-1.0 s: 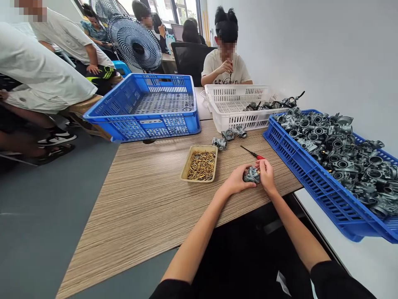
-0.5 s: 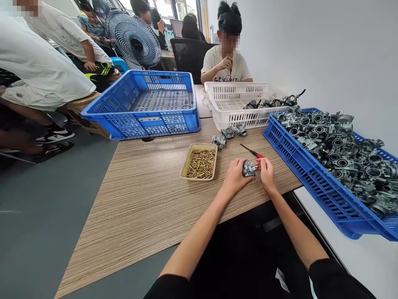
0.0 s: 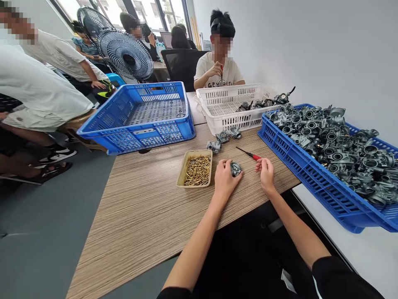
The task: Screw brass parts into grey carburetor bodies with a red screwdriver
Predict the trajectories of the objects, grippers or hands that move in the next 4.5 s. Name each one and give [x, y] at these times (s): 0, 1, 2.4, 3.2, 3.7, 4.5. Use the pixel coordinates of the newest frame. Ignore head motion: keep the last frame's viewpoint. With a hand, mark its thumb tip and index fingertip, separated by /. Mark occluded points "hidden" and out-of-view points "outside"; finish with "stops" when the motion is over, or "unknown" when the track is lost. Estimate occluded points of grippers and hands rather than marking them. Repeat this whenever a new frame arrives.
grey carburetor body: [235, 169] [234, 183] stops
red-handled screwdriver: [251, 155] [251, 155] [251, 155] [253, 155] [253, 155] [267, 163]
left hand: [239, 172]/[233, 161] [213, 172]/[209, 159] [186, 176]/[189, 171] [201, 158]/[203, 158] [201, 159]/[204, 160] [214, 160]/[218, 161]
right hand: [263, 158]/[258, 162] [258, 158]/[256, 157] [257, 157]/[256, 157] [258, 157]/[257, 156] [258, 157]/[256, 157] [270, 143]/[269, 154]

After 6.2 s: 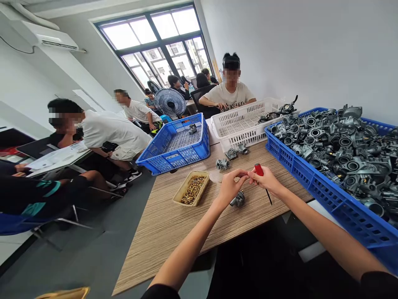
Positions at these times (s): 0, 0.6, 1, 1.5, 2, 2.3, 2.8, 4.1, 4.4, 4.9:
grey carburetor body: [238, 199] [237, 198] [238, 198] [238, 198] [238, 196] [241, 183] [239, 181] stops
red-handled screwdriver: [262, 180] [264, 184] [265, 179] [264, 179] [261, 173] [259, 166] [252, 166] [245, 175] stops
small brass part: [248, 174] [239, 186] [236, 191] hidden hidden hidden hidden hidden hidden hidden
left hand: [248, 176]/[249, 176] [237, 185]/[239, 184] [234, 194]/[236, 194] [235, 197]/[237, 195] [241, 204]/[235, 182] [245, 187]/[240, 179] [243, 182]/[238, 175] [238, 184]/[238, 172] stops
right hand: [246, 172]/[251, 176] [248, 167]/[251, 176] [256, 159]/[257, 167] [255, 159]/[256, 169] [258, 155]/[260, 163] [259, 154]/[263, 160] [256, 158]/[259, 160] [249, 174]/[245, 172] [249, 179]/[244, 176] [248, 180]/[245, 180]

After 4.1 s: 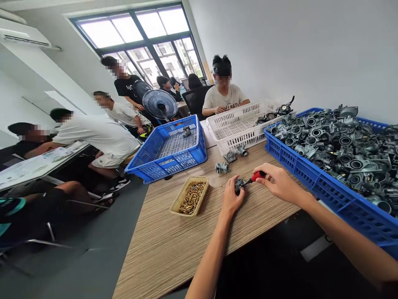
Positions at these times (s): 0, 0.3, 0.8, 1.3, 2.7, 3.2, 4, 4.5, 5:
right hand: [256, 178]/[252, 176] [257, 183]/[251, 180] [256, 184]/[252, 184] [256, 185]/[256, 182] [259, 185]/[256, 180] stops

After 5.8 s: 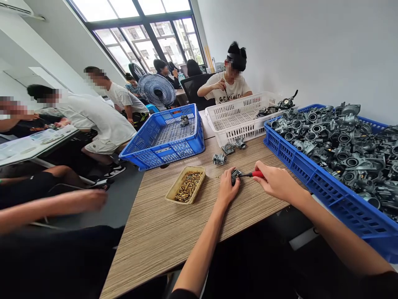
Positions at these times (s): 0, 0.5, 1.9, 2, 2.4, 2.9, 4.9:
red-handled screwdriver: [252, 174] [253, 174] [252, 173] [252, 173] [250, 175] [261, 161] [249, 169]
left hand: [237, 178]/[236, 167] [237, 179]/[236, 167] [237, 179]/[236, 167] [237, 179]/[236, 167] [237, 178]/[236, 167] [238, 175]/[237, 167] [226, 172]/[228, 169]
right hand: [256, 176]/[257, 174] [256, 176]/[257, 172] [256, 176]/[255, 171] [256, 175]/[258, 172] [253, 177]/[254, 173] [259, 161]/[261, 161] unknown

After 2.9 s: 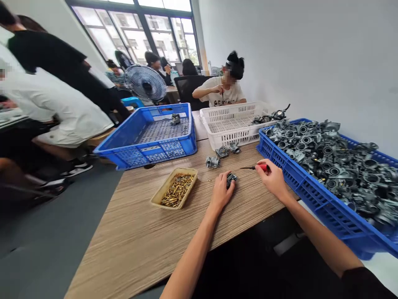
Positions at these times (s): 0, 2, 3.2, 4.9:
red-handled screwdriver: [256, 167] [242, 173] stops
left hand: [232, 180]/[231, 172] [220, 176]/[222, 173] [222, 177]/[223, 174] [222, 179]/[224, 177]

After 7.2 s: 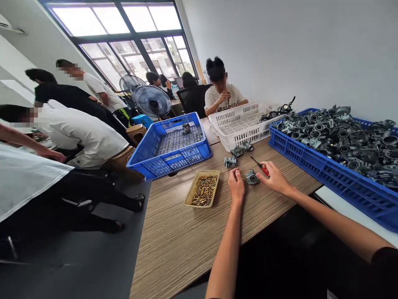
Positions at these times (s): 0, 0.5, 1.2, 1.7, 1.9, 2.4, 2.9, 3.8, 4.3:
grey carburetor body: [251, 178] [252, 176] [245, 177] [244, 178] [246, 177] [249, 177] [241, 176] [244, 177] [240, 180]
left hand: [236, 170]/[240, 169] [258, 177]/[251, 169] [242, 172]/[240, 170] [239, 170]/[236, 173] [239, 170]/[238, 170] [254, 177]/[249, 169] [235, 172]/[237, 169] [243, 171]/[242, 170] [231, 170]/[235, 172]
right hand: [257, 173]/[258, 164] [284, 164]/[284, 166] [284, 166]/[282, 168] stops

